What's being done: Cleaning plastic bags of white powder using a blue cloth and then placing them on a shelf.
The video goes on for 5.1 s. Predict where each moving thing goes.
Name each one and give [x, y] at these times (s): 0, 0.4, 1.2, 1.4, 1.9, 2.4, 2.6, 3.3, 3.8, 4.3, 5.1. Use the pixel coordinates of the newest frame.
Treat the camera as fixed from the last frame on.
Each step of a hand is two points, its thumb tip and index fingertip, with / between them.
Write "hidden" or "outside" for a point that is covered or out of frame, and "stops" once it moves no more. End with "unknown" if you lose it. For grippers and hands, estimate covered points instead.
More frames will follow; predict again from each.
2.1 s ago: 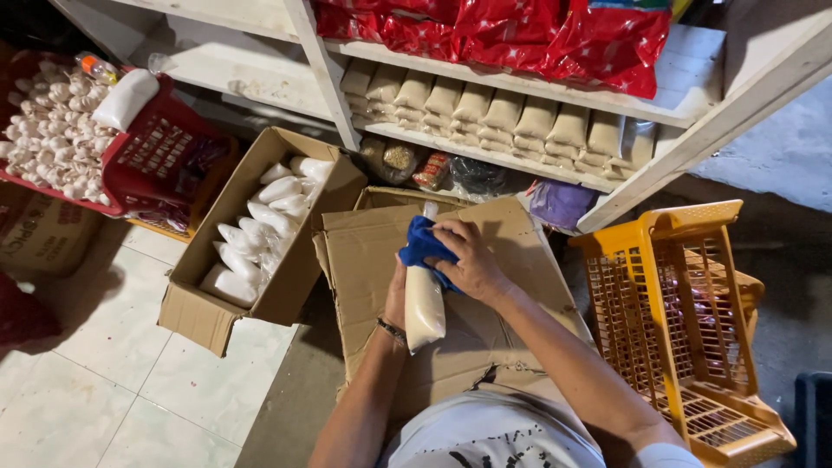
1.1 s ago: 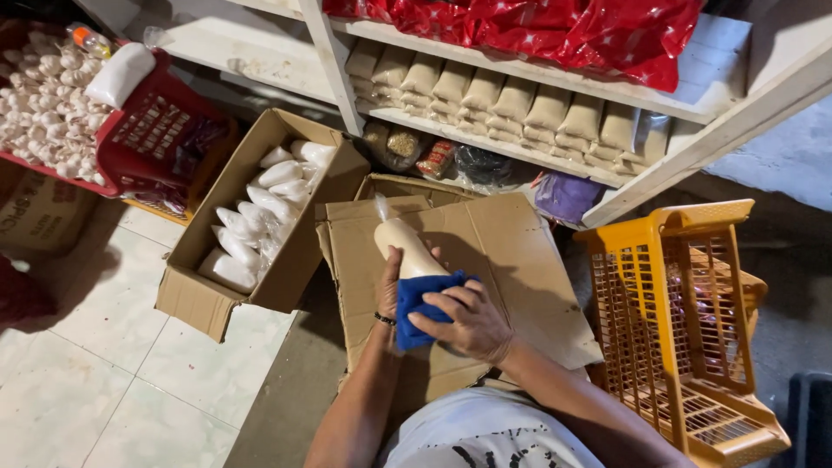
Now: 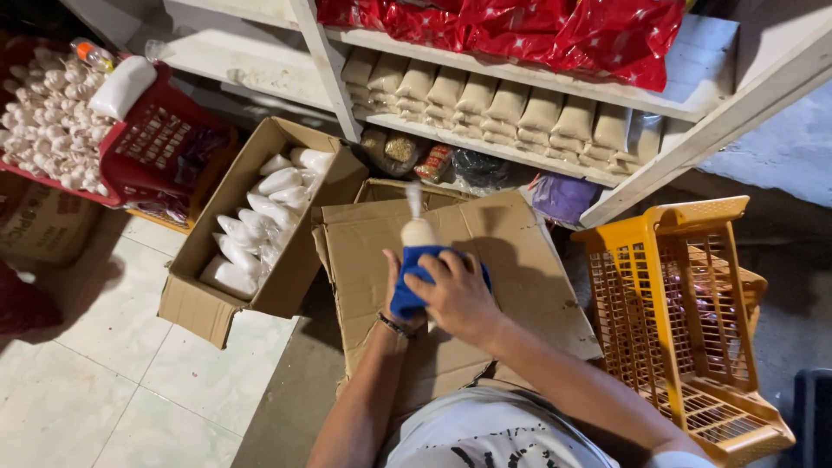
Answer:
knotted plastic bag of off-white powder: [419, 244] [440, 285] [432, 260] [441, 285] [432, 274] [419, 276] [416, 263] [397, 286] [390, 279] [411, 281] [458, 284]
blue cloth: [424, 278] [414, 226] [426, 293] [435, 236] [461, 263] [437, 293] [402, 301] [416, 263] [451, 309] [463, 361] [463, 361]
left hand: [382, 252]/[431, 247] [385, 255]/[432, 242] [385, 252]/[438, 244] [407, 255]/[442, 251] [400, 254]/[433, 248] [378, 250]/[431, 237] [370, 253]/[432, 237] [364, 257]/[414, 237] [350, 259]/[404, 232] [371, 259]/[426, 243] [436, 266]/[445, 252]
right hand: [427, 306]/[406, 281] [417, 243]/[420, 211] [436, 320]/[421, 290] [439, 257]/[438, 228] [457, 265]/[460, 253] [440, 301]/[444, 279] [417, 326]/[405, 284] [420, 288]/[432, 255] [460, 339]/[453, 301] [452, 294]/[446, 278] [464, 304]/[457, 279]

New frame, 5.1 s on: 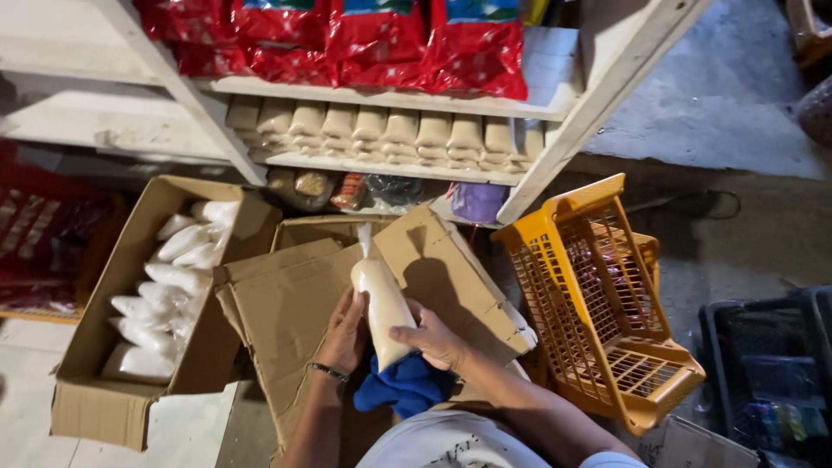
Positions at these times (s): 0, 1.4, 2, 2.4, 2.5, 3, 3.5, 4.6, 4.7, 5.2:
knotted plastic bag of off-white powder: [385, 309] [375, 301] [375, 307] [371, 326] [370, 330] [365, 326] [368, 331] [385, 327] [383, 323] [396, 280]
left hand: [360, 296]/[368, 278] [355, 307]/[372, 276] [352, 301]/[366, 279] [346, 301]/[370, 282] [342, 301]/[369, 282] [352, 298]/[357, 283] [322, 295]/[365, 284] [336, 299]/[362, 292] [335, 298]/[362, 289] [353, 295]/[370, 286]
right hand: [392, 329]/[385, 303] [370, 342]/[395, 285] [376, 341]/[390, 298] [396, 337]/[386, 302] [399, 336]/[382, 307] [397, 342]/[380, 305] [402, 344]/[383, 312] [407, 331]/[384, 316] [404, 331]/[384, 315] [415, 306]/[404, 279]

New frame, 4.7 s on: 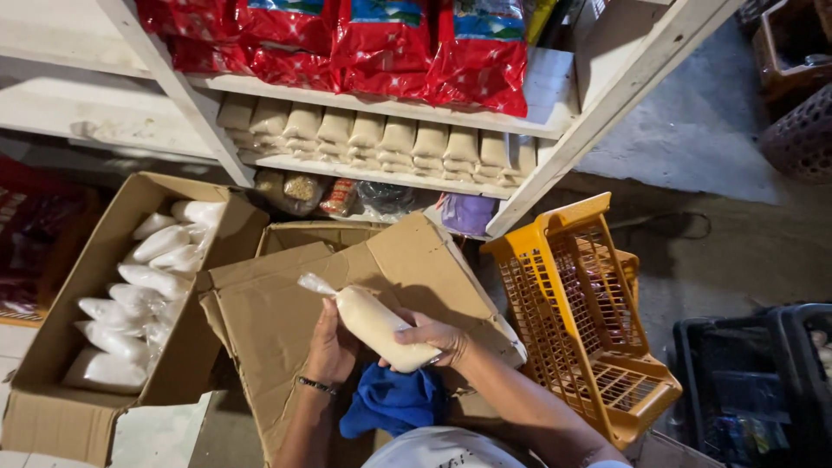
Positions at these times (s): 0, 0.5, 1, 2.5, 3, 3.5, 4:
knotted plastic bag of off-white powder: [383, 328] [397, 281] [461, 169] [503, 138] [512, 138] stops
left hand: [326, 301]/[354, 293] [343, 298]/[361, 290] [370, 305]/[377, 294] [346, 303]/[352, 289] [348, 294]/[357, 283] [359, 289]/[373, 287] [360, 299]/[372, 291]
right hand: [398, 336]/[375, 320] [409, 311]/[396, 284] [463, 197]/[474, 184] [501, 129]/[512, 123] [491, 163]/[501, 143] [374, 292]/[366, 265] [380, 317]/[381, 296]

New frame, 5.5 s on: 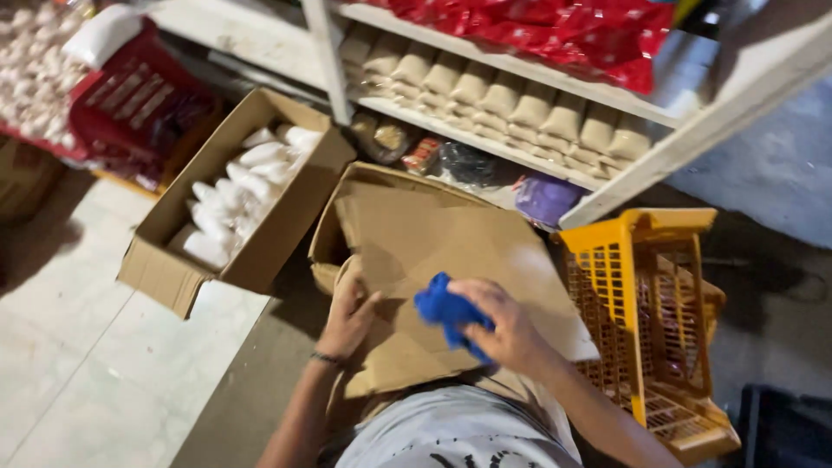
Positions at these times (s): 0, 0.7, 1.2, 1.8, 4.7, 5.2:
blue cloth: [451, 313] [502, 281] [490, 280] [499, 270] hidden [481, 291]
flattened cardboard sheet: [462, 292] [504, 297] [505, 304] [493, 286] hidden [446, 279]
knotted plastic bag of off-white powder: hidden hidden hidden hidden [394, 240] [375, 208]
left hand: [380, 297]/[375, 268] [422, 291]/[423, 273] [389, 269]/[378, 285] [397, 294]/[396, 292] [397, 241]/[384, 237] [346, 211]/[340, 212]
right hand: [463, 331]/[450, 291] [498, 286]/[507, 255] [499, 290]/[511, 258] [496, 283]/[511, 253] unknown

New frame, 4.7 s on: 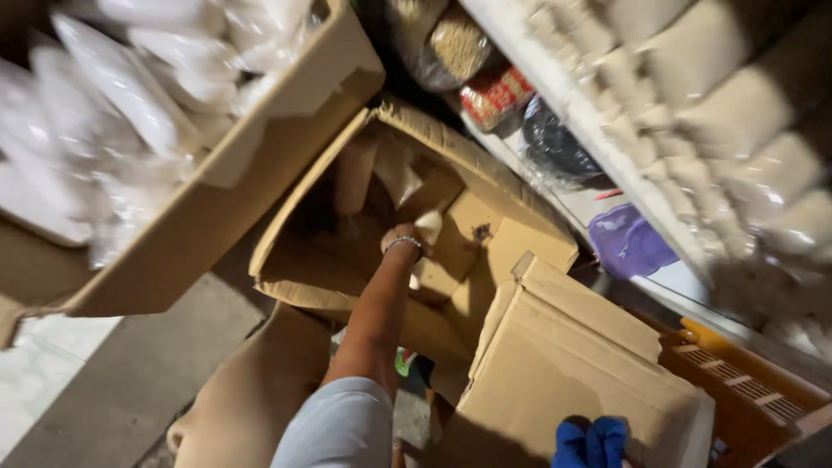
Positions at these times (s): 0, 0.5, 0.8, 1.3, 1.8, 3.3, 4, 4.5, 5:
blue cloth: hidden outside outside outside [537, 377] outside [527, 342] [536, 373] outside
flattened cardboard sheet: hidden [498, 447] [463, 463] outside [463, 396] stops
knotted plastic bag of off-white powder: [424, 242] [423, 215] [422, 189] [167, 324] [418, 440] [455, 375] [456, 403] [451, 395] [457, 376]
left hand: [428, 246]/[413, 232] [382, 222]/[372, 212] [349, 219]/[354, 214] [175, 338]/[182, 301] outside/[452, 387] [410, 372]/[480, 375] [449, 366]/[492, 371] [441, 360]/[489, 374] [416, 349]/[484, 361]

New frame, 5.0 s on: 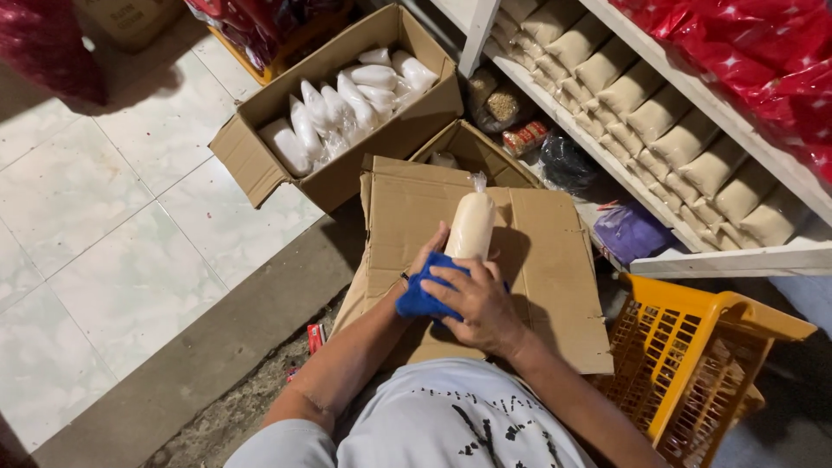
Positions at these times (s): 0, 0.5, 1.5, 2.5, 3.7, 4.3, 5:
blue cloth: [430, 289] [490, 196] [498, 306] [476, 280] [429, 266] [484, 216] [489, 206]
knotted plastic bag of off-white powder: [468, 241] [460, 260] [454, 245] [460, 254] [464, 235] [446, 263] [463, 268]
left hand: [441, 221]/[485, 231] [452, 226]/[485, 236] [437, 220]/[469, 232] [440, 218]/[493, 238] [441, 227]/[474, 227] [440, 221]/[470, 227] [459, 230]/[483, 232]
right hand: [442, 318]/[424, 281] [488, 206]/[499, 175] [499, 307]/[499, 275] [472, 287]/[479, 257] [443, 295]/[431, 254] [497, 233]/[494, 199] [479, 223]/[506, 190]

